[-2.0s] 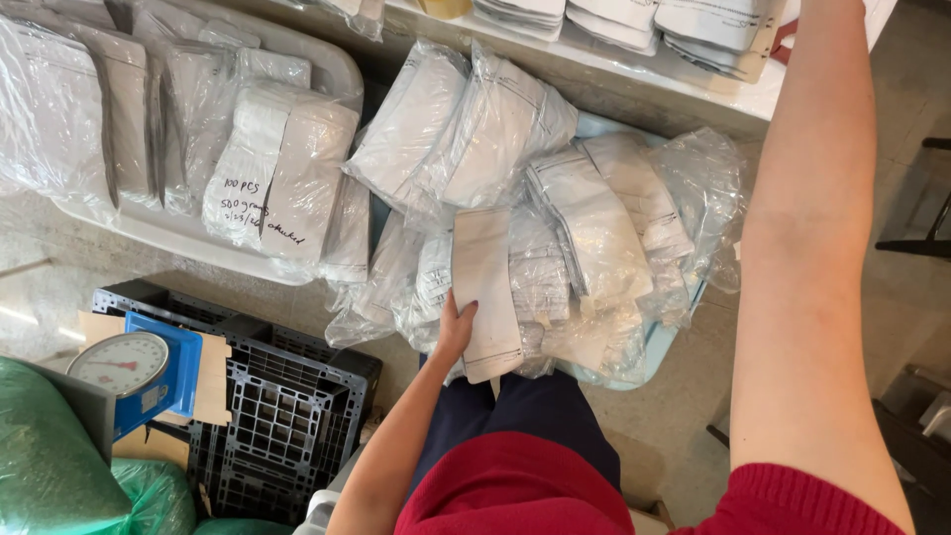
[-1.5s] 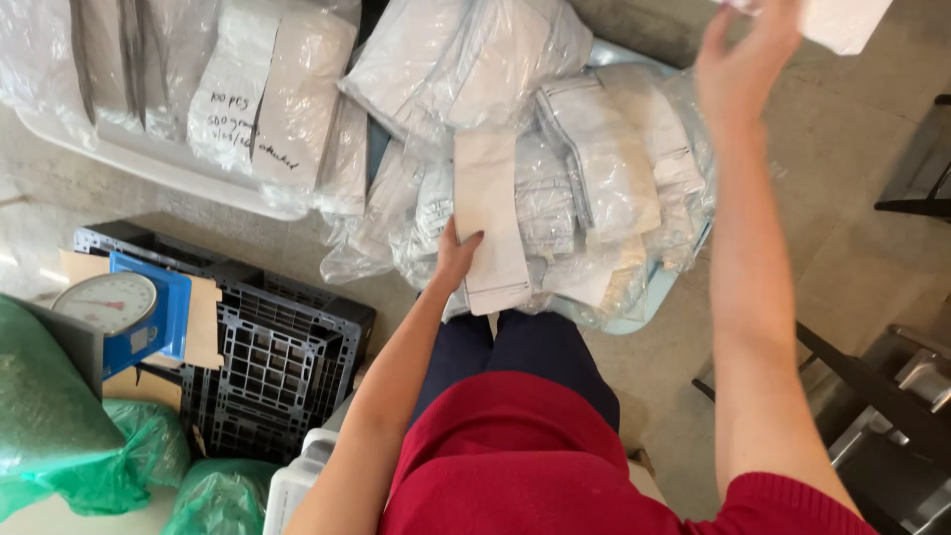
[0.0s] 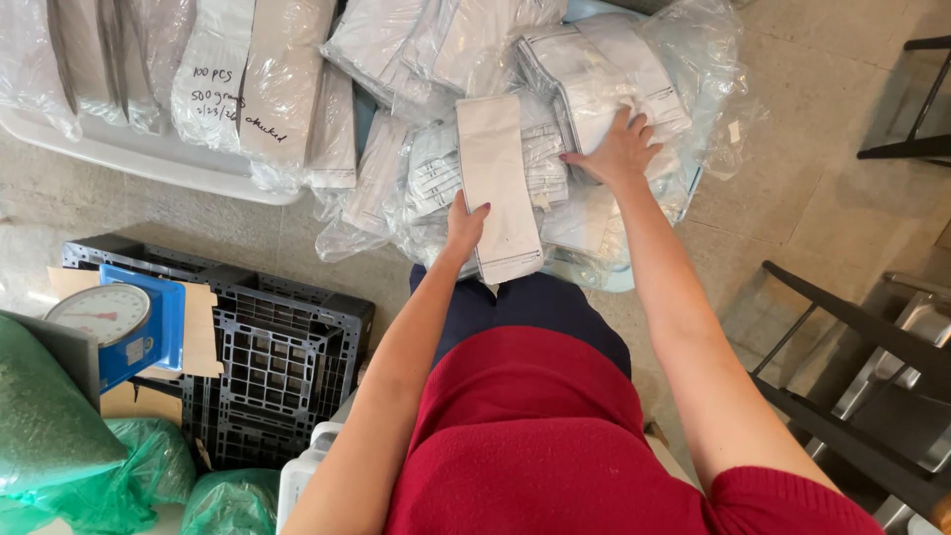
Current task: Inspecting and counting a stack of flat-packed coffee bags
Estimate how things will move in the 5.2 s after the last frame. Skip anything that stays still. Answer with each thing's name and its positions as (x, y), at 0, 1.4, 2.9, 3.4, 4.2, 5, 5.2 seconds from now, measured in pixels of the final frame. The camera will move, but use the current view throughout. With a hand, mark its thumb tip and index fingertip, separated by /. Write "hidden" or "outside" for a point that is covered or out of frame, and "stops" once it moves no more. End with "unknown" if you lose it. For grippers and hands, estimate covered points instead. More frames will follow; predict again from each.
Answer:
stack of flat white coffee bags: (498, 189) (504, 198) (511, 185) (513, 187) (521, 183) stops
stack of flat white coffee bags: (597, 101) (598, 225) hidden hidden hidden hidden hidden
left hand: (493, 204)/(481, 198) (489, 210)/(478, 186) (539, 188)/(504, 160) (529, 189)/(504, 166) (535, 183)/(514, 158) (529, 184)/(503, 162) (527, 184)/(501, 163)
right hand: (559, 158)/(625, 111) (658, 290)/(608, 264) (502, 205)/(515, 151) (508, 202)/(526, 150) (532, 193)/(534, 163) (530, 204)/(545, 169) (531, 203)/(544, 172)

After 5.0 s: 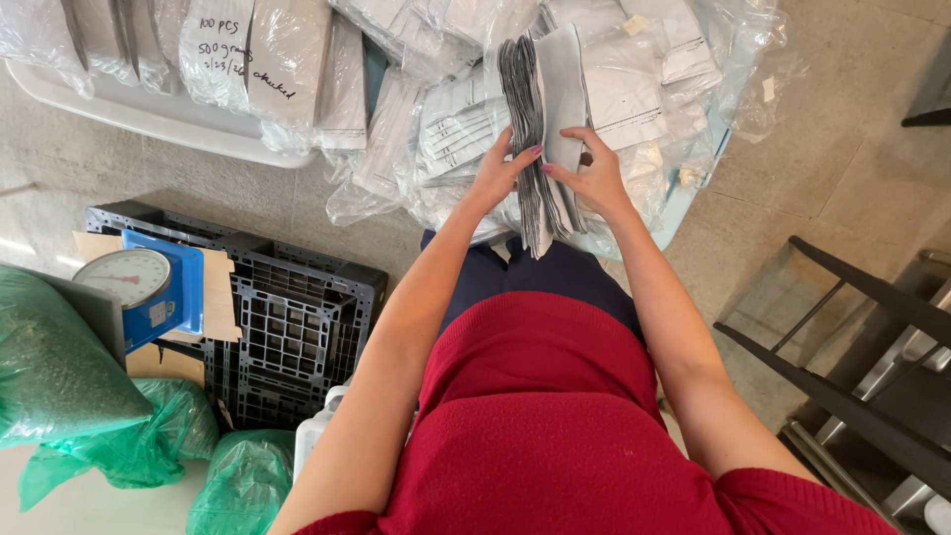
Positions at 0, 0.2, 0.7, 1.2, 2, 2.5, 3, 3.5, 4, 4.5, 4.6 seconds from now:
right hand: (543, 166)/(560, 129) (544, 166)/(558, 133) (573, 158)/(569, 128) (537, 173)/(549, 144) (569, 160)/(548, 149) (554, 164)/(551, 148) (539, 175)/(553, 140) (576, 159)/(563, 123) (542, 173)/(543, 151) (578, 167)/(579, 112) (578, 161)/(554, 132)

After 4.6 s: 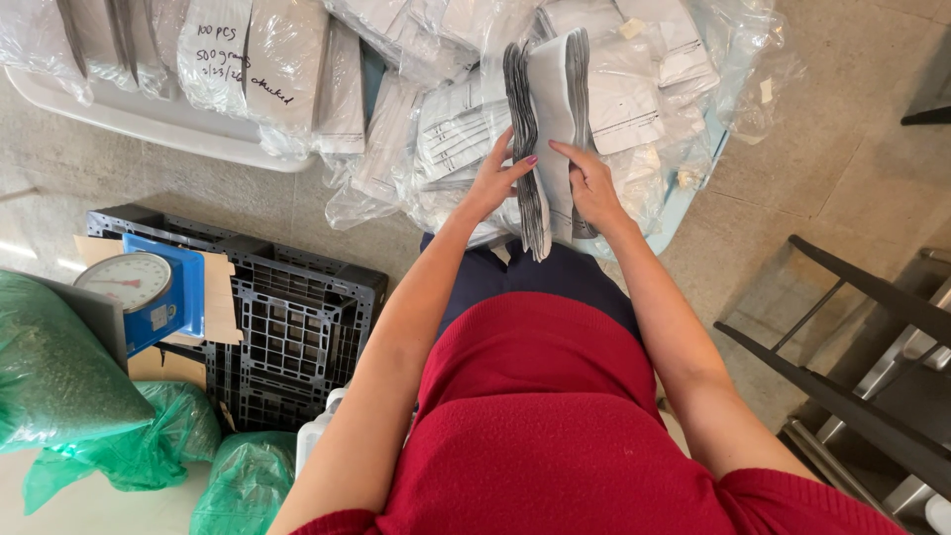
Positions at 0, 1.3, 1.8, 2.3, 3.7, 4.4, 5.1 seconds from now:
right hand: (575, 164)/(551, 136) (562, 174)/(564, 131) (531, 186)/(547, 150) (544, 177)/(547, 152) (543, 178)/(554, 156) (561, 177)/(540, 150) (535, 184)/(555, 155)

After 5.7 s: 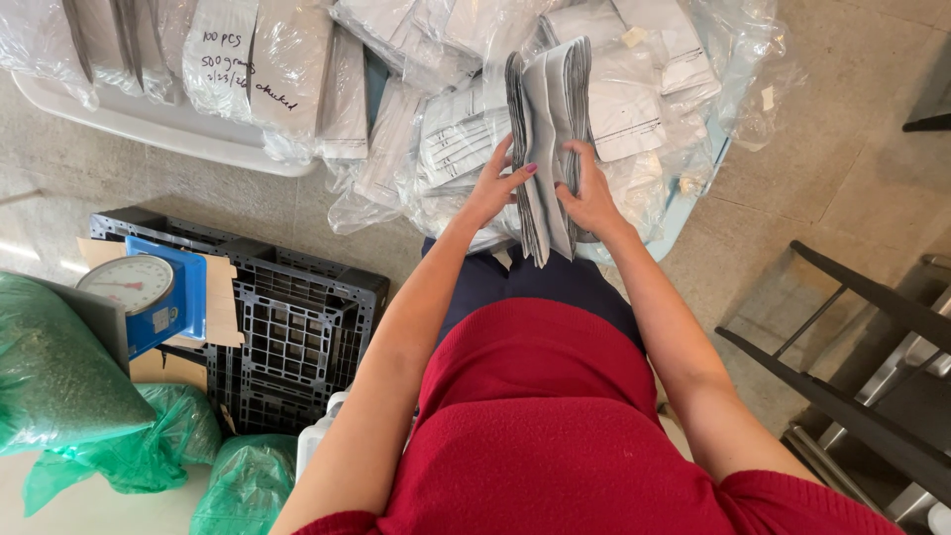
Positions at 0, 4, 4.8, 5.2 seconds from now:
stack of flat white coffee bags: (544, 152) (502, 171) (519, 159) (536, 158)
left hand: (532, 165)/(510, 136) (488, 171)/(472, 161) (513, 156)/(499, 138) (542, 157)/(526, 134)
right hand: (558, 185)/(566, 143) outside (590, 158)/(589, 154) (572, 126)/(631, 72)

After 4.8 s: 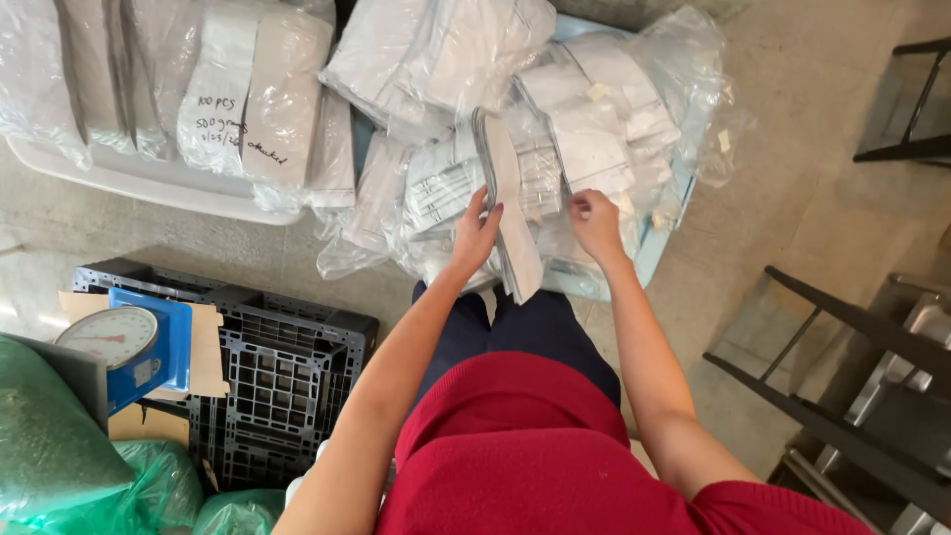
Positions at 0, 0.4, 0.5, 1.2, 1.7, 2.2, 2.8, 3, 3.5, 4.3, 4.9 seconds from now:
stack of flat white coffee bags: (507, 205) (523, 204) (528, 206) (532, 203) (536, 215) stops
stack of flat white coffee bags: (582, 131) (582, 131) (589, 131) (570, 222) hidden hidden hidden hidden hidden hidden hidden
left hand: (501, 203)/(486, 186) (529, 204)/(512, 182) (532, 206)/(518, 183) (534, 204)/(520, 182) (545, 222)/(526, 196) (554, 225)/(528, 193) (551, 220)/(528, 192) (548, 218)/(526, 192) (545, 222)/(525, 193) stops
right hand: (573, 201)/(572, 197) (554, 173)/(606, 123) (555, 173)/(611, 111) (563, 286)/(566, 229) (532, 245)/(544, 226) (539, 239)/(547, 203) (544, 228)/(543, 206) (551, 225)/(544, 210) (570, 219)/(566, 194) (545, 212)/(551, 204) (542, 211)/(548, 203)

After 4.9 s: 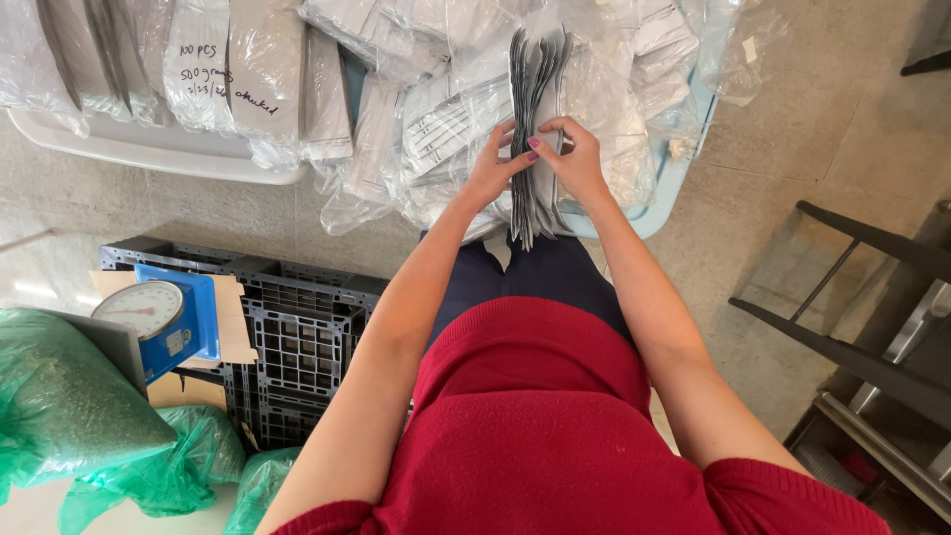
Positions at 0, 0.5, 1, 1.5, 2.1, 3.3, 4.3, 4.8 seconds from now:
right hand: (532, 135)/(539, 125) (558, 130)/(553, 122) (531, 135)/(538, 125) (536, 138)/(537, 124) (551, 134)/(538, 126) (533, 136)/(539, 123) (518, 134)/(526, 127) (523, 136)/(524, 123)

